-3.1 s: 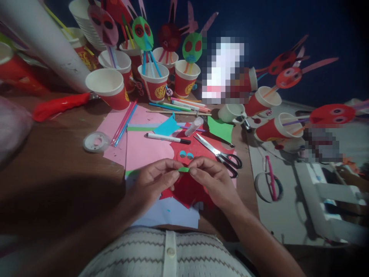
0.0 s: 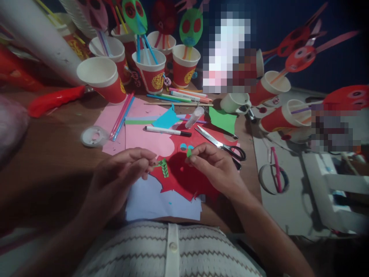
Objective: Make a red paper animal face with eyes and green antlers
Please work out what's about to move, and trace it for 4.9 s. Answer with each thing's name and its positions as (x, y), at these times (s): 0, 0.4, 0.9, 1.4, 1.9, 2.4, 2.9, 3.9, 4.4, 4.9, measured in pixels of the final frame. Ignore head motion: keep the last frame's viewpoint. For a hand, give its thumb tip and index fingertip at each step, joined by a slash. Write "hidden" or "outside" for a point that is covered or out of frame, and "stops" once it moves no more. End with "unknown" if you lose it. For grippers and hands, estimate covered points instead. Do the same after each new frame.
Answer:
left hand: (148, 162)/(155, 158) (154, 182)/(165, 175) (176, 179)/(184, 173) (176, 177)/(183, 170) (177, 176)/(183, 171) (176, 175)/(183, 170) (177, 174)/(182, 171) (176, 176)/(183, 171) (175, 175)/(180, 174) (175, 175)/(180, 174)
right hand: (191, 158)/(191, 161) (197, 158)/(197, 161) (202, 156)/(201, 159) (194, 152)/(194, 157) stops

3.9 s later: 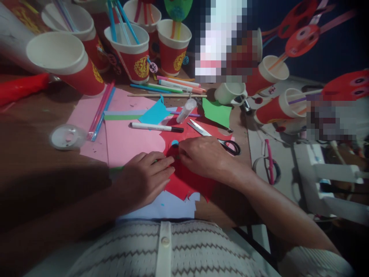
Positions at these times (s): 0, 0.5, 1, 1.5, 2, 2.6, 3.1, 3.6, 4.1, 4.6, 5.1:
right hand: (184, 152)/(187, 155) (182, 151)/(185, 154) (184, 151)/(186, 155) (184, 151)/(186, 155) (183, 151)/(186, 155) (204, 151)/(205, 155) (196, 167)/(182, 158) (194, 167)/(182, 157) (194, 165)/(182, 158) (196, 163)/(184, 157) (191, 167)/(178, 160)

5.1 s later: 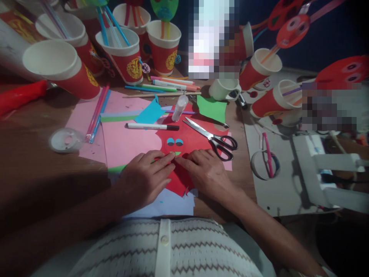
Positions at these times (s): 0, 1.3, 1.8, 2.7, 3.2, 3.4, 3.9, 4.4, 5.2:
left hand: (168, 178)/(175, 167) (165, 174)/(172, 166) (163, 172)/(171, 166) (130, 147)/(133, 151) (116, 138)/(101, 160) (114, 133)/(103, 153) (126, 144)/(132, 146) (135, 152)/(139, 154) (155, 174)/(165, 164)
right hand: (188, 164)/(175, 158) (190, 163)/(177, 155) (192, 161)/(182, 153) (207, 154)/(202, 150) (208, 161)/(202, 161) (192, 175)/(188, 176) (176, 184)/(174, 184) (174, 188)/(172, 187) (173, 189)/(174, 188)

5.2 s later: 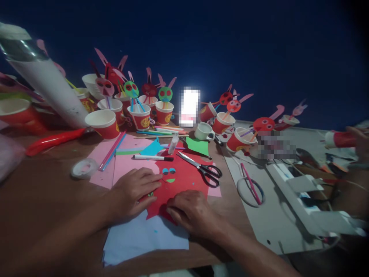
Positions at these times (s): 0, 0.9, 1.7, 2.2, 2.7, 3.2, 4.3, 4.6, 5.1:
left hand: (154, 195)/(163, 186) (153, 195)/(163, 184) (152, 194)/(159, 185) (150, 190)/(159, 183) (152, 190)/(162, 180) (152, 188)/(160, 181) (150, 188)/(156, 186) stops
right hand: (169, 211)/(170, 212) (171, 211)/(171, 210) (172, 173)/(173, 174) (172, 174)/(172, 177) (169, 177)/(170, 177) (174, 173)/(173, 175) (166, 184)/(164, 185) (167, 184)/(163, 185) (173, 185)/(166, 187)

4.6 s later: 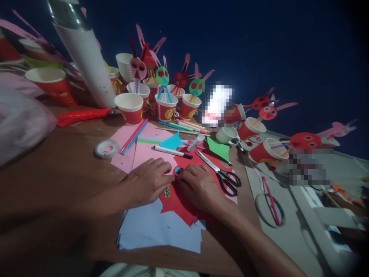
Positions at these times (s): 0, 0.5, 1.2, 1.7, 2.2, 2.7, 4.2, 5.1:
left hand: (168, 181)/(173, 180) (167, 182)/(172, 182) (167, 183)/(172, 181) (168, 182)/(172, 181) (168, 182)/(173, 180) (170, 178)/(173, 181) (175, 171)/(174, 179) (178, 177)/(178, 183)
right hand: (185, 181)/(180, 181) (191, 183)/(184, 183) (184, 181)/(179, 181) (182, 177)/(182, 184) (190, 175)/(188, 180) (190, 176)/(189, 180) (183, 176)/(181, 175) (183, 176)/(184, 179)

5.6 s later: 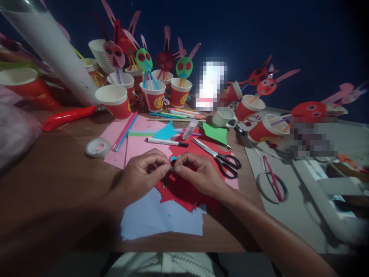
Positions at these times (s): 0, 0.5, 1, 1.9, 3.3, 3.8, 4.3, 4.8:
small green paper mouth cutout: (172, 168) (181, 159) (180, 165) (179, 167) hidden hidden (180, 168) (180, 168)
left hand: (168, 166)/(168, 172) (168, 167)/(172, 168) (172, 179)/(175, 174) (172, 179)/(174, 175) (171, 179)/(174, 175) (174, 183)/(178, 179) (176, 184)/(176, 179) (177, 184)/(177, 178)
right hand: (175, 168)/(177, 170) (184, 159)/(185, 165) (187, 163)/(187, 166) (185, 164)/(187, 168) (184, 164)/(187, 168) (183, 164)/(187, 167) (190, 165)/(189, 169) (189, 165)/(189, 168)

